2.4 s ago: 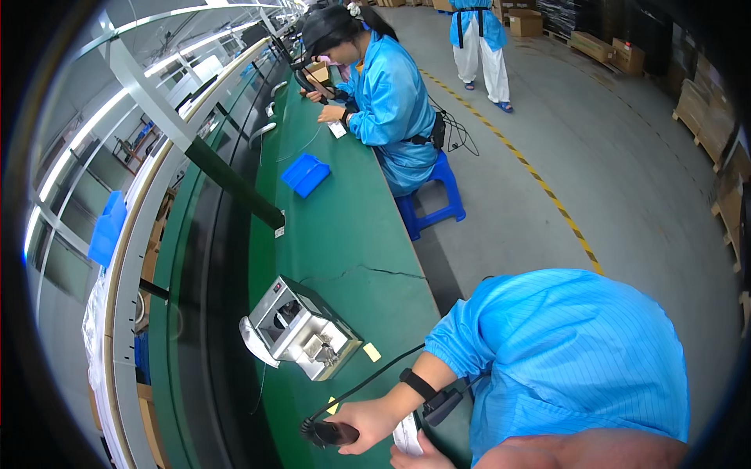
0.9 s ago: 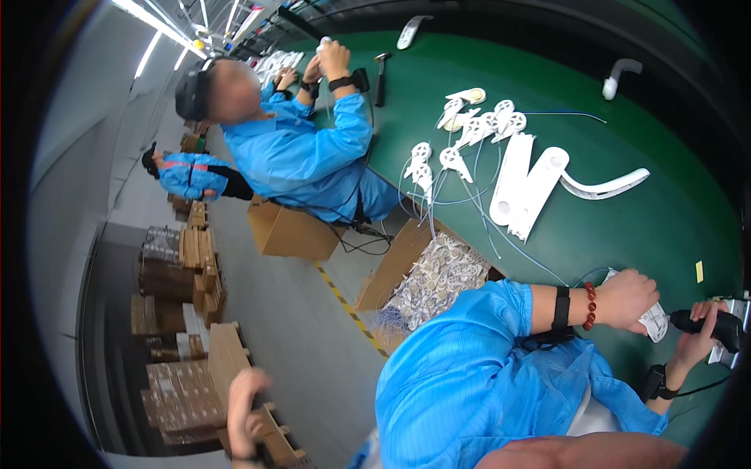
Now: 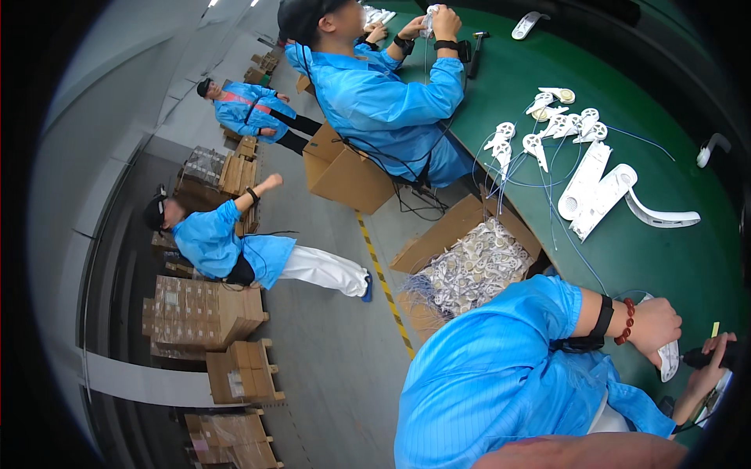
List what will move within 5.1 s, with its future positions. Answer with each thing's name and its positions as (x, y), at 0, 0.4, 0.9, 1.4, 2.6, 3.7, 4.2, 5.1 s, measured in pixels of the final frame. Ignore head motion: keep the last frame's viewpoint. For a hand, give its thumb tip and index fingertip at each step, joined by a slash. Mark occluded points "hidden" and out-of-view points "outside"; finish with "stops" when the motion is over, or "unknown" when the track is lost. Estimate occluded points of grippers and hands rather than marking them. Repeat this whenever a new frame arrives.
black electric screwdriver: (716, 355) (718, 356) (718, 359) (711, 382) hidden hidden (699, 405) (678, 389)
left hand: (651, 369)/(663, 336) (652, 367)/(664, 334) (652, 365)/(664, 334) (650, 366)/(663, 336) (640, 344)/(663, 320) (646, 354)/(666, 326) (648, 356)/(667, 327) (645, 329)/(660, 318)
right hand: (723, 337)/(720, 341) (720, 338)/(720, 336) (719, 342)/(718, 342) (713, 360)/(712, 364) unknown

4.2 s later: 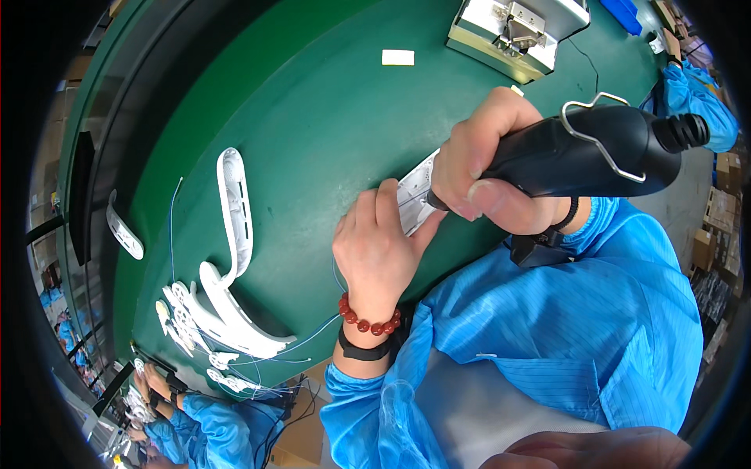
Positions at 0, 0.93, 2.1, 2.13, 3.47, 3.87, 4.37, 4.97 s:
black electric screwdriver: (563, 157) (502, 216) (616, 11) (615, 11) (587, 148) (578, 147) (513, 113) (454, 76)
curved white plastic housing with wire: (413, 199) hidden (395, 203) (395, 202) (413, 194) (415, 195) (434, 134) (407, 131)
left hand: (434, 211)/(392, 186) (395, 221)/(379, 197) (420, 214)/(381, 185) (420, 214)/(381, 185) (428, 210)/(388, 183) (431, 211)/(390, 182) (439, 192)/(398, 177) (430, 186)/(390, 168)
right hand: (458, 202)/(465, 159) (424, 254)/(430, 213) outside outside (504, 174)/(510, 138) (491, 177)/(498, 148) (504, 116)/(511, 110) (434, 36)/(425, 37)

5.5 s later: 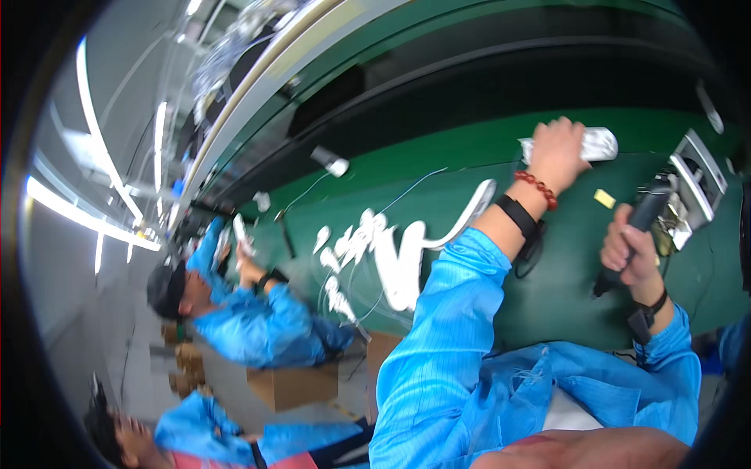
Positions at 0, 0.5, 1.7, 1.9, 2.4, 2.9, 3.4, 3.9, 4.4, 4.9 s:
black electric screwdriver: (634, 232) (622, 232) (587, 244) (586, 242) (579, 244) (565, 245) (566, 246) (585, 246) stops
curved white plastic housing with wire: (570, 145) (565, 113) (611, 107) stops
left hand: (587, 168)/(579, 136) (577, 156)/(563, 118) (558, 261)/(546, 258) (557, 260)/(546, 255) (546, 262)/(538, 258) (528, 251)/(523, 253) (523, 253)/(526, 254) (513, 243)/(516, 219) (422, 448)/(418, 414) (484, 408)/(483, 396)
right hand: (626, 225)/(622, 225) (611, 232)/(607, 231) (575, 235)/(574, 240) (573, 236)/(571, 239) (561, 242)/(565, 254) (544, 241)/(548, 253) (544, 241)/(550, 257) (571, 240)/(571, 240) stops

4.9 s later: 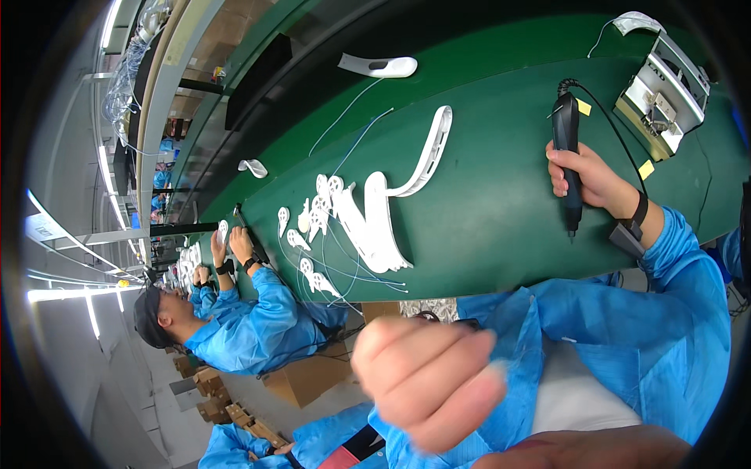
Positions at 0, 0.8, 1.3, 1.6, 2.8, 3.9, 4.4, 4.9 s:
black electric screwdriver: (568, 161) (565, 146) (572, 164) (571, 162) (565, 159) (727, 128) (702, 98) (687, 98)
curved white plastic housing with wire: (379, 66) (379, 66) (422, 54) (387, 42) (315, 342) (557, 225) (552, 219) (558, 216)
left hand: (512, 385)/(509, 377) (563, 115)/(557, 85) (451, 60)/(445, 44) (427, 50)/(371, 29) (320, 345)/(363, 277) (533, 251)/(546, 204) (533, 244)/(538, 196) (545, 239)/(544, 195)
right hand: (550, 151)/(551, 157) (550, 164)/(552, 167) (557, 156)/(557, 156) (554, 154)/(553, 155) (544, 159)/(553, 169) (698, 98)/(702, 97) (679, 69)/(683, 77) (674, 65)/(675, 76)

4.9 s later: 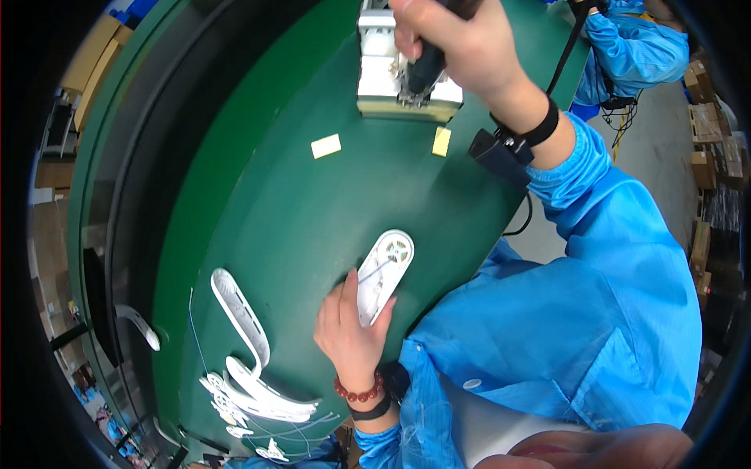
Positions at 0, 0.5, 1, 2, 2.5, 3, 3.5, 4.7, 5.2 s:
black electric screwdriver: (437, 35) (452, 166) (422, 170) (411, 167) (522, 33) (491, 15) (479, 15) (509, 194) (459, 137)
left hand: (390, 297)/(354, 271) (395, 288)/(371, 266) (397, 288)/(373, 266) (393, 288)/(370, 269) stops
right hand: (394, 8)/(404, 21) (368, 227)/(370, 200) (360, 221)/(363, 195) (348, 225)/(355, 203) (471, 25)/(468, 34) (422, 22)/(434, 20) (412, 24)/(422, 21) (450, 199)/(456, 178) (403, 157)/(405, 145)

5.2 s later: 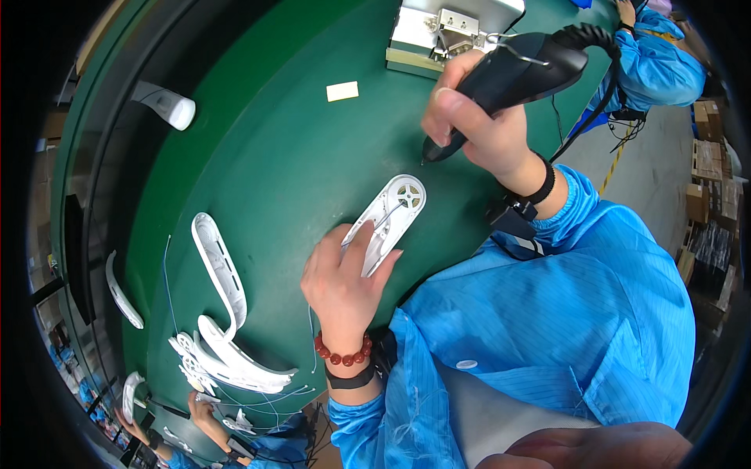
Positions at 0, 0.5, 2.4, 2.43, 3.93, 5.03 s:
black electric screwdriver: (499, 88) (514, 114) (626, 238) (624, 238) (530, 167) outside
left hand: (394, 254)/(368, 225) (398, 237)/(389, 213) (385, 254)/(359, 225) (388, 256)/(347, 219) (399, 246)/(358, 207) (393, 242)/(355, 208)
right hand: (438, 98)/(440, 88) (504, 79)/(468, 80) (599, 296)/(589, 213) (598, 292)/(589, 209) (425, 202)/(440, 180) outside

